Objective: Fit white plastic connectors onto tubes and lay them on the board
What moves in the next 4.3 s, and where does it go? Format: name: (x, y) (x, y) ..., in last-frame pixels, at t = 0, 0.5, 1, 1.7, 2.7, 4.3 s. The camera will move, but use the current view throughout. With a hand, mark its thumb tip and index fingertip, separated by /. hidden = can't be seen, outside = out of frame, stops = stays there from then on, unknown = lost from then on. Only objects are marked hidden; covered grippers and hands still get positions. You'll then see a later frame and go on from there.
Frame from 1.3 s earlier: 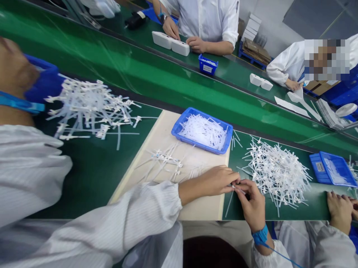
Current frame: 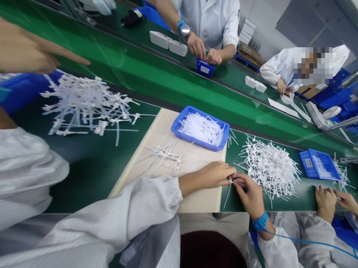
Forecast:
right hand: (236, 183)/(234, 177) (235, 182)/(233, 178) (235, 183)/(232, 180) (234, 184)/(233, 179) (233, 182)/(228, 186) (229, 180)/(228, 174)

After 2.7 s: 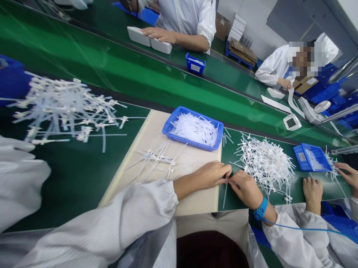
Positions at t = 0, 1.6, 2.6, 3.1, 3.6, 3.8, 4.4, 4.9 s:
thin tube with white connector: (227, 182) (227, 182) (230, 174) (231, 176) (230, 177) (232, 174) (233, 176) (233, 180)
left hand: (227, 181)/(226, 177) (228, 181)/(225, 177) (229, 173)/(227, 171) (230, 173)/(230, 176) (230, 175)/(229, 179) (230, 174)/(230, 176) (230, 174)/(229, 177) (232, 177)/(230, 179)
right hand: (230, 180)/(225, 184) (226, 179)/(225, 173) (230, 176)/(227, 169) (231, 176)/(227, 173) (231, 177)/(227, 178) (234, 174)/(229, 175) (236, 177)/(231, 168) (235, 179)/(229, 174)

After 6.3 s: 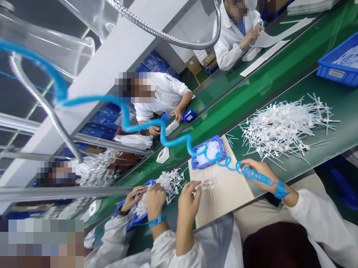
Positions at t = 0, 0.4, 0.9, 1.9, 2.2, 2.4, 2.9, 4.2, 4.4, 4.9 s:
thin tube with white connector: hidden hidden hidden hidden hidden hidden hidden (240, 162) (249, 168) (253, 167)
short translucent tube: hidden hidden hidden (244, 167) (245, 169) (246, 168) hidden (256, 179) (252, 165) (255, 165)
left hand: (199, 187)/(201, 184) (208, 174)/(212, 169) (211, 171)/(213, 168) (241, 169)/(245, 168) unknown
right hand: (243, 170)/(238, 166) (243, 171)/(238, 169) (243, 171)/(238, 170) (244, 165)/(239, 165) (246, 163)/(243, 166) (245, 164)/(244, 167) (245, 163)/(244, 168) (254, 180)/(254, 178) (255, 166)/(255, 166) (255, 165)/(252, 162)

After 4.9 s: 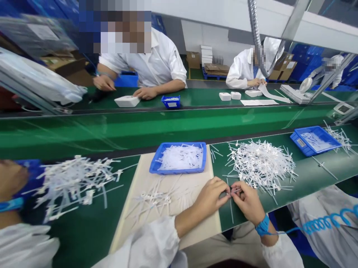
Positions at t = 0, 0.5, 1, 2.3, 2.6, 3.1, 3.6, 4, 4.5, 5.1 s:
thin tube with white connector: (229, 195) (229, 196) (229, 196) (229, 197) (229, 197) (228, 197) (229, 197) (229, 196) (229, 196) (226, 186)
short translucent tube: (233, 194) (232, 195) (231, 195) hidden hidden hidden hidden hidden hidden (231, 185)
left hand: (229, 196)/(229, 195) (229, 197)/(229, 193) (231, 198)/(228, 194) (231, 198)/(228, 194) (230, 198)/(230, 192) (229, 198)/(228, 196) (229, 197)/(229, 194) (229, 197)/(227, 195) (230, 198)/(227, 195) (225, 187)/(228, 182)
right hand: (233, 193)/(231, 189) (234, 195)/(233, 197) (233, 195)/(233, 200) (232, 197)/(227, 195) (232, 196)/(229, 198) (232, 196)/(232, 204) (231, 197)/(231, 200) (233, 196)/(232, 202) (231, 196)/(232, 204) (238, 187)/(233, 183)

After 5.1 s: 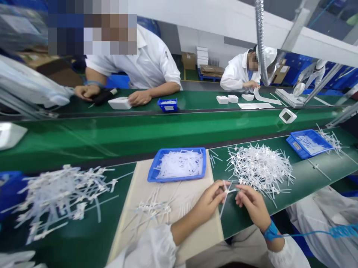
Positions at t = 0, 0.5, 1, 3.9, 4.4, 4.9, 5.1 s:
thin tube with white connector: (227, 192) (229, 201) (230, 202) (170, 213) (165, 207) stops
left hand: (227, 193)/(230, 187) (232, 201)/(226, 203) (231, 201)/(229, 202) (20, 168)/outside outside outside unknown
right hand: (240, 193)/(234, 189) (234, 202)/(232, 202) (234, 200)/(231, 200) (170, 218)/(169, 219) (176, 197)/(168, 197) (185, 195)/(173, 194) (185, 194)/(175, 195)

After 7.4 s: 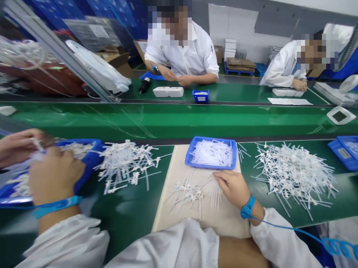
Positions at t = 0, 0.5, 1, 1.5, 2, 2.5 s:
thin tube with white connector: hidden (263, 179) (267, 182) (266, 184) (254, 196) (270, 194)
left hand: (126, 189)/(118, 200) (248, 248)/(247, 257) outside outside outside (254, 208)/(255, 209)
right hand: (216, 178)/(209, 177) (270, 178)/(259, 176) (269, 187)/(265, 179) (267, 185)/(267, 184) (264, 195)/(258, 193) (270, 194)/(267, 191)

